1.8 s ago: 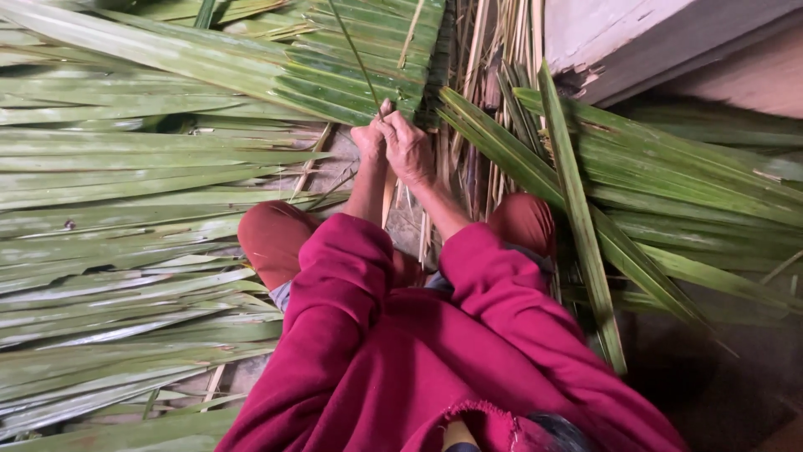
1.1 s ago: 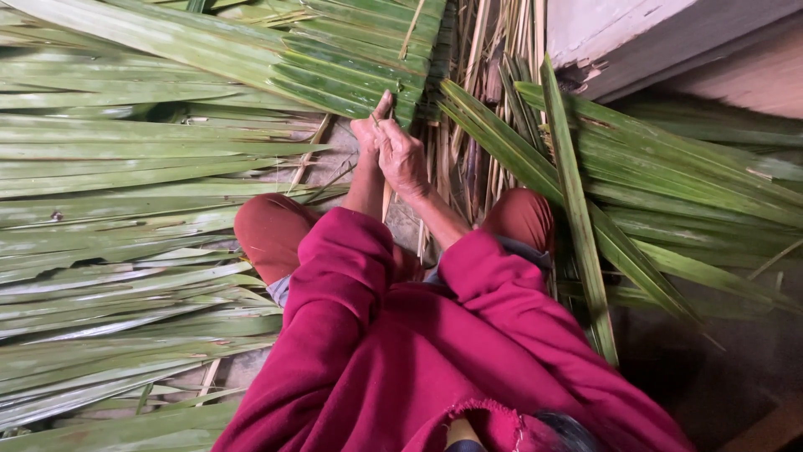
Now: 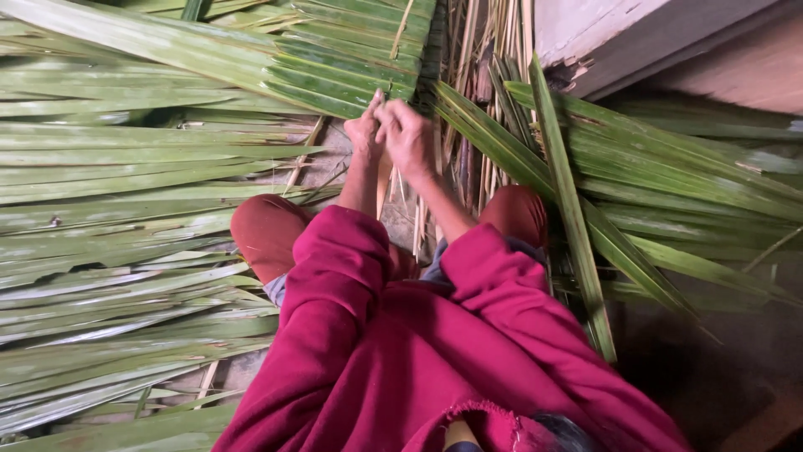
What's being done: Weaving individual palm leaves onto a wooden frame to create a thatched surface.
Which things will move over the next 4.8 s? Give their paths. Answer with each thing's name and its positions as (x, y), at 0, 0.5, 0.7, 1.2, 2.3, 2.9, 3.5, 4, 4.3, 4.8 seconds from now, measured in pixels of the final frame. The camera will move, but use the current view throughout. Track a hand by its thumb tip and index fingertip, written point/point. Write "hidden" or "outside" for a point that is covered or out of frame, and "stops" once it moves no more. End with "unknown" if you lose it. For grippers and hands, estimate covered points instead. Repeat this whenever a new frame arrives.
long narrow green palm leaf: (568, 203) (568, 203) (561, 182) (535, 157) (563, 158) (556, 186) (560, 198) (654, 221) (599, 171) (522, 150)
broad green palm leaf: (545, 181) (545, 181) (545, 181) (545, 181) (545, 183) (553, 206) (562, 219) (661, 251) (602, 197) (521, 169)
thin stitching strip: (386, 98) (362, 91) (407, 100) stops
left hand: (381, 91)/(378, 106) (368, 128)/(369, 132) (375, 136)/(365, 128) (386, 142)/(386, 136) (496, 138)/(485, 130) (501, 137)/(498, 137) (508, 151)/(500, 156) (523, 158)/(511, 165) (474, 135)/(458, 152) (409, 134)/(390, 141)
right hand: (378, 105)/(376, 119) (456, 106)/(460, 89) (517, 143)/(538, 124) (523, 163)/(544, 147) (531, 166)/(538, 149) (526, 140)/(531, 112) (525, 151)/(527, 128) (536, 158)/(532, 141) (479, 140)/(473, 127) (415, 133)/(407, 119)

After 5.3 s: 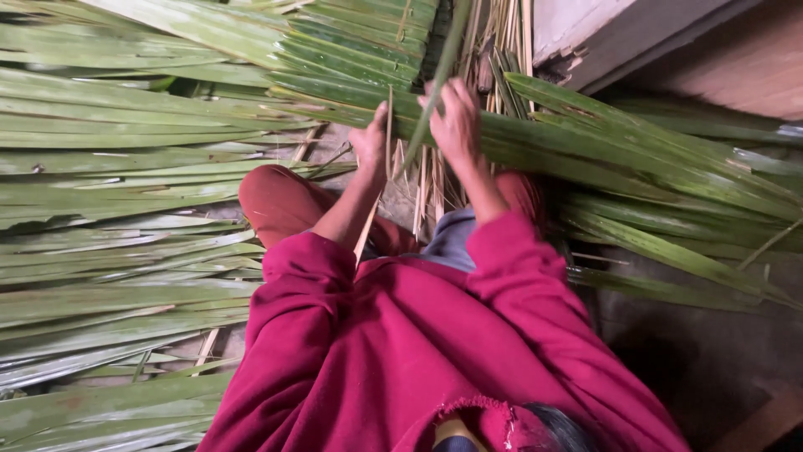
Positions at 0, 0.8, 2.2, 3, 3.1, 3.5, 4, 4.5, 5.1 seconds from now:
long narrow green palm leaf: (514, 136) (510, 100) (503, 131) (499, 140) stops
broad green palm leaf: (514, 149) (509, 118) (502, 145) (497, 155) stops
palm thatch panel on wooden slat: (358, 44) (360, 14) (356, 20) stops
left hand: (384, 105)/(382, 111) (376, 67)/(371, 82) (369, 78)/(360, 88) (374, 82)/(364, 92) (374, 83)/(364, 92) (377, 82)/(366, 89) (371, 83)/(363, 93) (388, 91)/(380, 99) (390, 88)/(380, 93)
right hand: (415, 110)/(421, 101) (383, 157)/(384, 130) (411, 96)/(436, 96) (402, 89)/(424, 105) (402, 88)/(424, 105) (396, 84)/(420, 102) (397, 86)/(423, 100) stops

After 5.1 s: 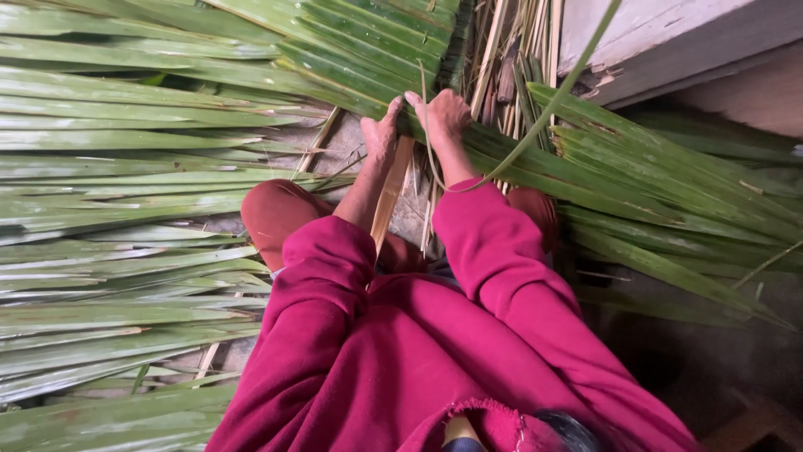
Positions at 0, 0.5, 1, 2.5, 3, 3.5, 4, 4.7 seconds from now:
long narrow green palm leaf: (508, 153) (512, 155) (510, 153) (282, 52) (242, 60) (246, 62) (238, 116) (230, 57)
broad green palm leaf: (506, 167) (509, 167) (507, 166) (276, 65) (243, 74) (247, 76) (239, 129) (231, 72)
left hand: (401, 98)/(390, 103) (401, 93)/(393, 103) (402, 94)/(394, 107) (325, 55)/(284, 57) (344, 76)/(350, 89) (327, 74)/(331, 88) (327, 90)/(324, 112) (322, 68)/(332, 90)
right hand: (410, 97)/(436, 110) (411, 93)/(434, 107) (411, 92)/(428, 100) (420, 90)/(416, 86) (411, 96)/(418, 97) (413, 99)/(425, 106) (429, 85)/(430, 91) (438, 86)/(434, 91)

